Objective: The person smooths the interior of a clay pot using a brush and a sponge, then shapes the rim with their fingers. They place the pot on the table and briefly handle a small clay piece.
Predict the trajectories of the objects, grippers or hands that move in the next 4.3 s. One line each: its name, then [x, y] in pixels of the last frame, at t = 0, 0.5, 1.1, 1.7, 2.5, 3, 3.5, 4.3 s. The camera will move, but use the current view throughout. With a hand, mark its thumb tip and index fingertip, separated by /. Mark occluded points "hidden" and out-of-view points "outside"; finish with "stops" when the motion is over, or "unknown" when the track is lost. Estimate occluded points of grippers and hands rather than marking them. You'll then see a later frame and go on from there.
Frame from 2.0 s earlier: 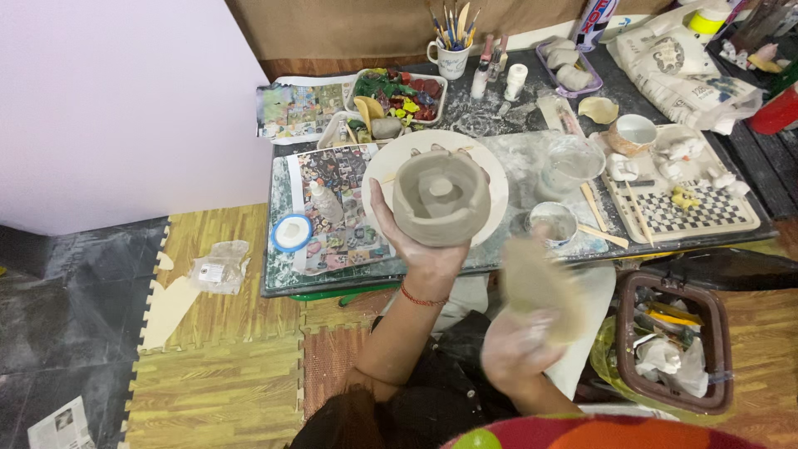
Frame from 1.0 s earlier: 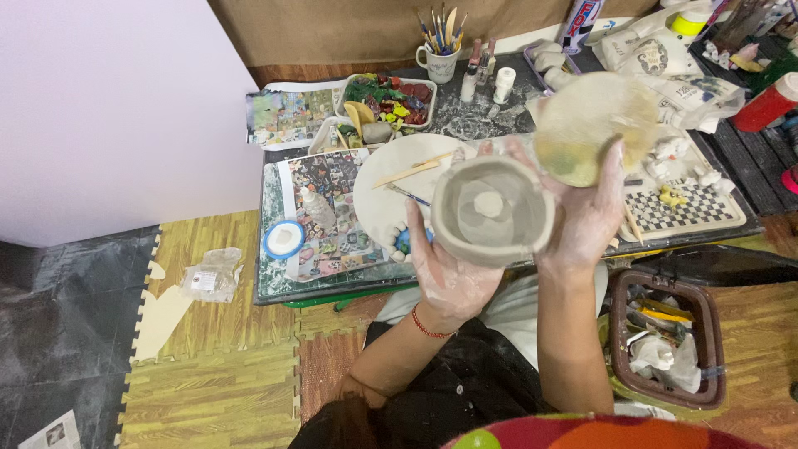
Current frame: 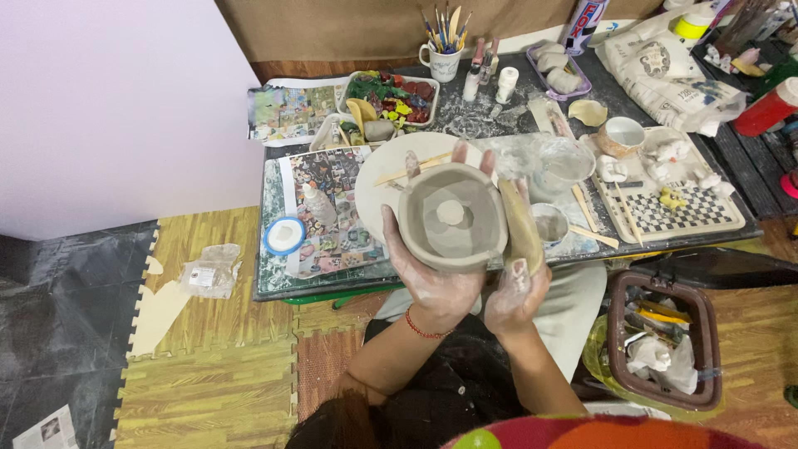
grey clay pot: [451, 217] [417, 217] [423, 204] [422, 205] [424, 202] [433, 211] [451, 213] [473, 220]
round tan wooden disc: [521, 226] [485, 246] [482, 213] [477, 287] [436, 286] [491, 253] [540, 238] [578, 201]
left hand: [384, 209]/[434, 153] [357, 235]/[368, 181] [370, 196]/[399, 161] [368, 191]/[423, 156] [375, 189]/[439, 164] [375, 207]/[410, 159] [390, 221]/[425, 162] [405, 205]/[466, 158]
right hand: [525, 256]/[512, 192] [492, 269]/[485, 234] [489, 243]/[482, 198] [501, 338]/[464, 280] [451, 316]/[433, 274] [493, 282]/[496, 234] [568, 280]/[556, 232] [627, 234]/[606, 178]

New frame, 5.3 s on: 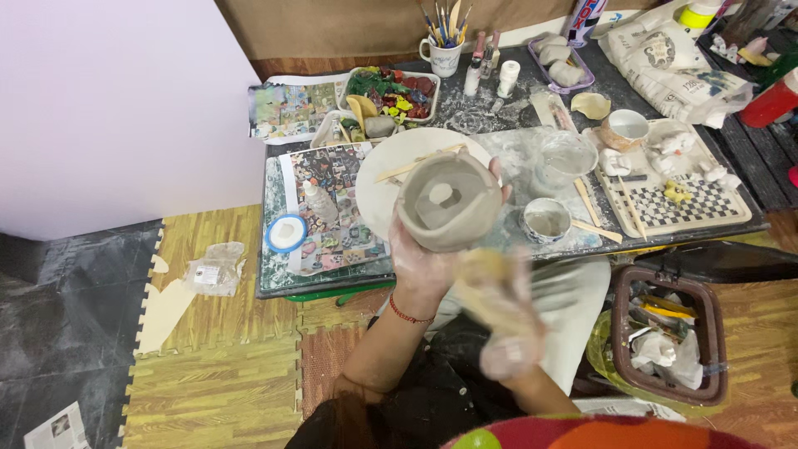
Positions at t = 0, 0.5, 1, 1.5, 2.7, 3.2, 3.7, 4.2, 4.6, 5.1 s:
grey clay pot: [449, 201] [433, 202] [440, 211] [438, 205] [446, 201] [435, 200] [471, 211] [479, 200] [461, 218] [442, 208]
round tan wooden disc: [494, 291] [464, 275] [492, 246] [527, 237] [495, 290] [460, 278] [528, 231] [548, 191] [535, 218] [468, 276]
left hand: [392, 190]/[449, 157] [376, 199]/[445, 154] [389, 209]/[443, 168] [382, 199]/[429, 163] [395, 194]/[426, 168] [384, 187]/[425, 156] [493, 234]/[442, 176] [415, 198]/[460, 174] [423, 219]/[432, 167] [388, 199]/[444, 164]
right hand: [502, 314]/[484, 268] [470, 318]/[462, 265] [484, 282]/[490, 234] [519, 263]/[516, 229] [506, 332]/[499, 282] [470, 305]/[456, 264] [555, 251]/[539, 203] [580, 205]/[549, 161] [551, 248]/[527, 189] [462, 296]/[458, 262]

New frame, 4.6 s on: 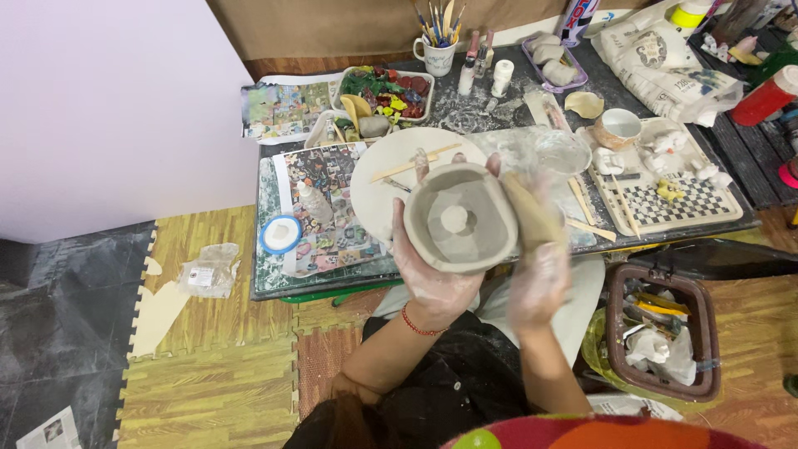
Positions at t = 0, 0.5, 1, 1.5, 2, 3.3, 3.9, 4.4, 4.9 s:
grey clay pot: [460, 218] [440, 209] [462, 216] [448, 208] [469, 224] [444, 214] [450, 211] [460, 221] [461, 218]
round tan wooden disc: [534, 218] [467, 276] [519, 253] [455, 320] [548, 283] [475, 276] [463, 292] [503, 275] [492, 300]
left hand: [422, 219]/[430, 167] [386, 199]/[442, 164] [410, 203]/[460, 170] [396, 205]/[416, 160] [415, 194]/[443, 157] [387, 203]/[436, 164] [395, 198]/[458, 167] [415, 197]/[466, 173] [415, 191]/[469, 167]
right hand: [550, 248]/[526, 189] [461, 296]/[457, 262] [503, 288]/[522, 237] [471, 348]/[448, 315] [546, 274]/[525, 241] [474, 307]/[474, 283] [471, 324]/[463, 290] [515, 299]/[507, 269] [506, 330]/[494, 295]

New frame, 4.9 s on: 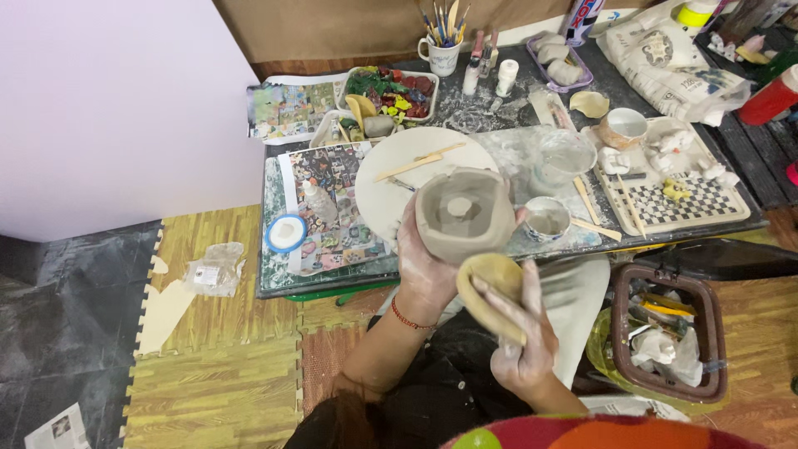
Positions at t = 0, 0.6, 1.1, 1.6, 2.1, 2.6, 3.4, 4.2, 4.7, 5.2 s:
grey clay pot: [464, 215] [483, 224] [463, 221] [464, 219] [451, 220] [417, 212] [449, 222] [444, 225] [444, 226] [455, 224]
round tan wooden disc: [495, 297] [497, 271] [551, 243] [480, 275] [494, 271] [552, 225] [498, 255] [493, 265] [541, 260] [529, 251]
left hand: [418, 188]/[471, 164] [436, 200]/[477, 190] [425, 197]/[471, 179] [407, 197]/[457, 180] [399, 202]/[442, 185] [362, 198]/[399, 167] [397, 202]/[444, 180] [388, 208]/[454, 181] [385, 208]/[449, 176] [399, 208]/[445, 182]
right hand: [509, 327]/[496, 292] [522, 299]/[501, 290] [564, 255]/[531, 251] [478, 311]/[452, 284] [500, 295]/[477, 286] [555, 248]/[549, 222] [463, 272]/[490, 252] [451, 281]/[500, 268] [499, 264]/[553, 260] [493, 258]/[536, 251]

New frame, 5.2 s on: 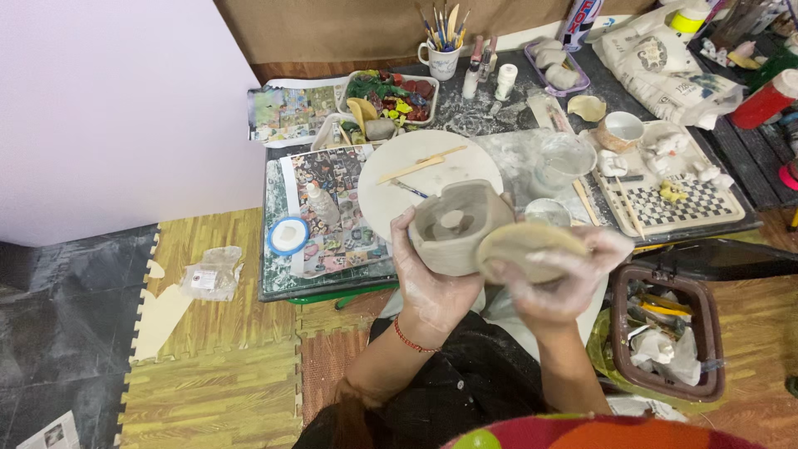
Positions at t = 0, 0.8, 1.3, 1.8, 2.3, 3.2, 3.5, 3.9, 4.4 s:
grey clay pot: [459, 227] [450, 228] [453, 221] [452, 230] [447, 228] [429, 222] [425, 215] [406, 205] [446, 195]
round tan wooden disc: [532, 253] [542, 237] [474, 268] [539, 257] [487, 271] [500, 236] [493, 244] [484, 256] [554, 269]
left hand: [404, 212]/[449, 187] [395, 211]/[447, 180] [397, 225]/[447, 187] [395, 222]/[442, 181] [392, 232]/[436, 190] [397, 253]/[401, 201] [411, 248]/[412, 208] [438, 235]/[403, 218] [393, 196]/[414, 167]
right hand: [497, 261]/[539, 254] [505, 241]/[554, 234] [439, 279]/[485, 270] [513, 254]/[554, 252] [447, 285]/[505, 269] [506, 249]/[518, 211] [500, 257]/[516, 214] [501, 263]/[497, 228] [561, 347]/[590, 273]

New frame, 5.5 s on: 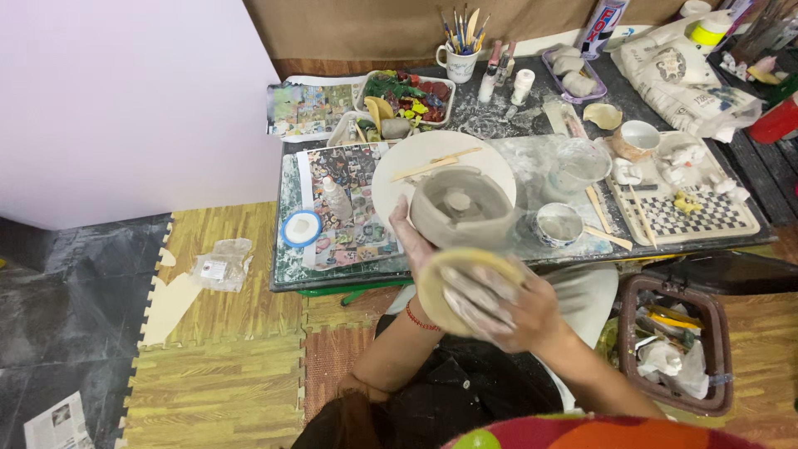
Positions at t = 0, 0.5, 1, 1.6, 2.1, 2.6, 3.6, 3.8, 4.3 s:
grey clay pot: [460, 210] [463, 219] [457, 216] [442, 241] [455, 256] [478, 287] [496, 300] [499, 299] [502, 301]
round tan wooden disc: [470, 292] [516, 274] [469, 299] [585, 222] [528, 190] [456, 160] stops
left hand: [399, 207]/[441, 188] [405, 202]/[451, 179] [398, 200]/[448, 158] [387, 220]/[435, 180] [411, 226]/[470, 207] [433, 245]/[483, 246] [452, 269]/[503, 262] [457, 271]/[505, 268] [461, 275]/[503, 271]
right hand: [459, 303]/[451, 294] [504, 265]/[496, 269] [510, 271]/[494, 285] [586, 249]/[581, 221] [524, 201]/[531, 173] [465, 339]/[519, 242] [529, 301]/[540, 261] [538, 299]/[537, 268] [536, 290]/[540, 262]

